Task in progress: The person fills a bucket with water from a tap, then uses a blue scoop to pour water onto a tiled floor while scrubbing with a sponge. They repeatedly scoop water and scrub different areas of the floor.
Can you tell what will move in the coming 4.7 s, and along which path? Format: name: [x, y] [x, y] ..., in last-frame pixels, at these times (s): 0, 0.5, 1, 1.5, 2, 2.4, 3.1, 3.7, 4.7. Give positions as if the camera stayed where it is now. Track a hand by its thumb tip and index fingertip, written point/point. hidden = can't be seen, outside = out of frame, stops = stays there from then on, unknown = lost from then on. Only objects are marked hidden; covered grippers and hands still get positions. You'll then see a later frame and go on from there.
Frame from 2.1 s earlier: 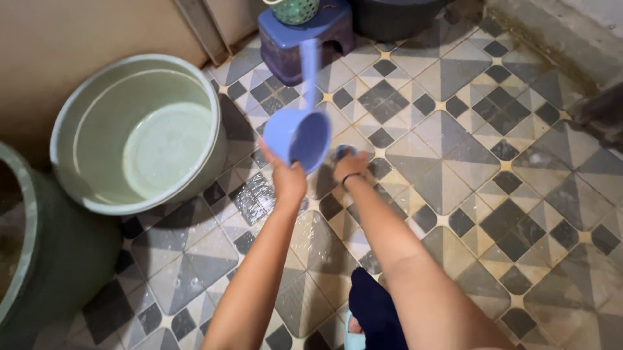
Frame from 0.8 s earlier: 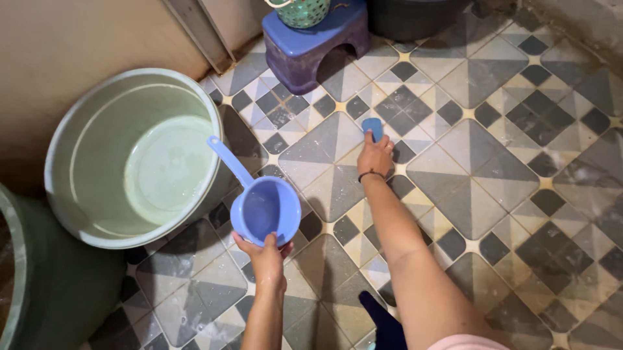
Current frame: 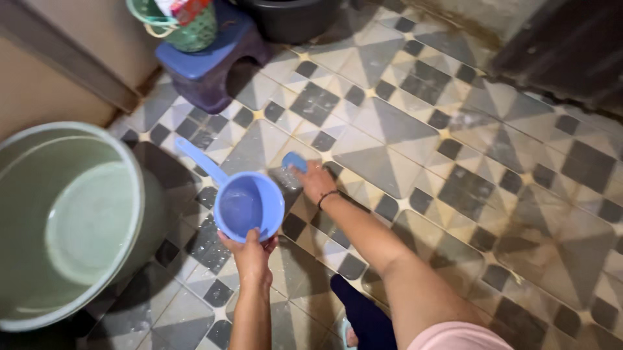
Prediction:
blue plastic water scoop: [248, 206] [300, 186] [292, 198] [269, 199] [249, 209] [225, 228] [226, 223] [225, 205] [179, 315]
small blue scrubbing sponge: [295, 164] [358, 169] [416, 171] [459, 169] [405, 151] [315, 144] [268, 113] [207, 131] [230, 169]
left hand: [258, 228]/[221, 227] [304, 210]/[284, 199] [297, 219]/[285, 211] [275, 224]/[262, 215] [259, 227]/[247, 223] [235, 249]/[223, 249] [228, 239]/[216, 238] [228, 225]/[211, 221] [193, 333]/[195, 324]
right hand: [302, 167]/[311, 159] [362, 182]/[371, 178] [413, 174]/[419, 180] [448, 165]/[452, 179] [399, 165]/[403, 153] [303, 160]/[309, 150] [258, 124]/[265, 115] [223, 141]/[209, 136] [236, 188]/[231, 179]

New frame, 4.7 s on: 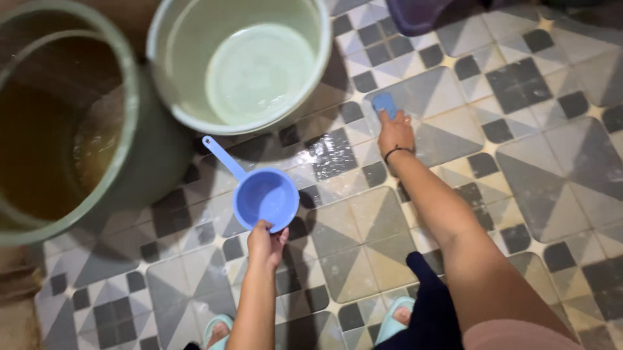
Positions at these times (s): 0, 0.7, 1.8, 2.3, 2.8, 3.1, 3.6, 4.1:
blue plastic water scoop: [266, 199] [184, 232] [249, 203] [225, 208] [99, 185] [67, 148] [88, 119] [136, 118]
small blue scrubbing sponge: [385, 106] [230, 235] [284, 195] [256, 194] [228, 194] hidden hidden hidden
large dark green bucket: [68, 126] [68, 126] [68, 126] [68, 126] [68, 126] [68, 126] [87, 104] [76, 104]
left hand: [270, 222]/[272, 216] [200, 245]/[204, 235] [256, 225]/[265, 217] [223, 229]/[234, 223] [82, 213]/[99, 207] [52, 168]/[75, 169] [55, 202]/[69, 199] [52, 220]/[68, 222]
right hand: [377, 127]/[377, 116] [255, 223]/[270, 210] [304, 188]/[322, 183] [256, 203]/[261, 192] [248, 200]/[245, 176] [89, 166]/[103, 150] [101, 120]/[116, 100] [141, 115]/[140, 91]

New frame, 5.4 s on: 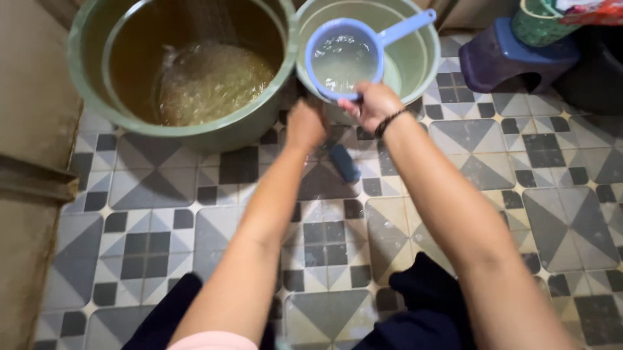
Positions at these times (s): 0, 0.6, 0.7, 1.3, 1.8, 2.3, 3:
blue plastic water scoop: [345, 59] [393, 99] [407, 100] [541, 142] [573, 168] [579, 168] [595, 182]
small blue scrubbing sponge: [344, 163] [383, 169] [379, 159] [463, 183] [479, 176] [500, 155] [529, 167]
left hand: [320, 118]/[316, 110] [378, 174]/[376, 157] [380, 175]/[379, 156] [451, 188]/[461, 171] [467, 188]/[479, 169] [488, 167]/[495, 154] [515, 180]/[527, 167]
right hand: [355, 86]/[348, 86] [401, 123]/[395, 123] [416, 124]/[409, 125] [533, 163]/[528, 163] [563, 185]/[557, 182] [568, 186]/[564, 184] [580, 197]/[575, 194]

